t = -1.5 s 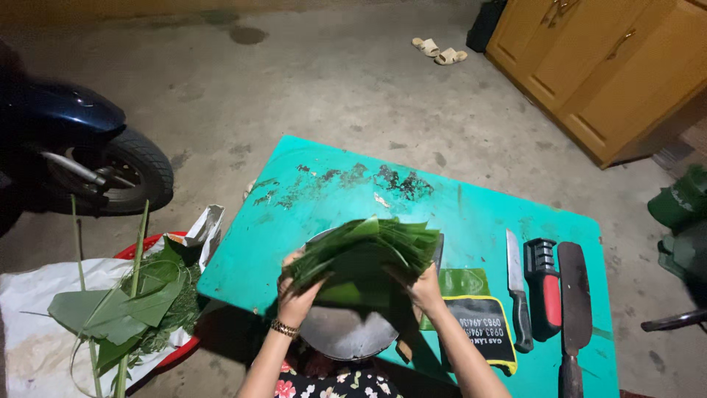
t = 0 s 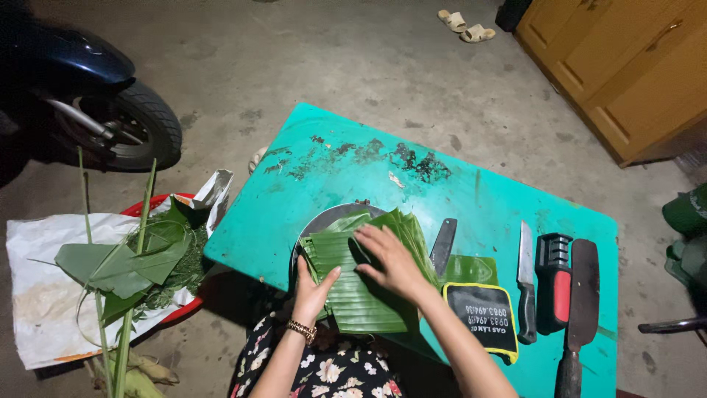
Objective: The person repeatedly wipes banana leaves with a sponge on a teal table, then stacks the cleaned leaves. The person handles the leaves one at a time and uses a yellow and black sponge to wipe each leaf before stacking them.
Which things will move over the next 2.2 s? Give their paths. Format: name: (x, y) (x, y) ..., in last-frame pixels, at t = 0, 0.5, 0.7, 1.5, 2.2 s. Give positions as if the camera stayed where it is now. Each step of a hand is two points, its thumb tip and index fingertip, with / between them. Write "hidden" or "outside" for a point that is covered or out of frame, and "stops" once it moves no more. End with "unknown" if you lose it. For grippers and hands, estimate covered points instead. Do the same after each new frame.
left hand: (339, 269)/(307, 252) (348, 274)/(308, 249) (348, 273)/(317, 251) (338, 268)/(298, 238) (338, 274)/(332, 252)
right hand: (357, 271)/(354, 234) (366, 261)/(357, 227) (359, 243)/(345, 224) (362, 235)/(354, 209) (474, 278)/(502, 263)

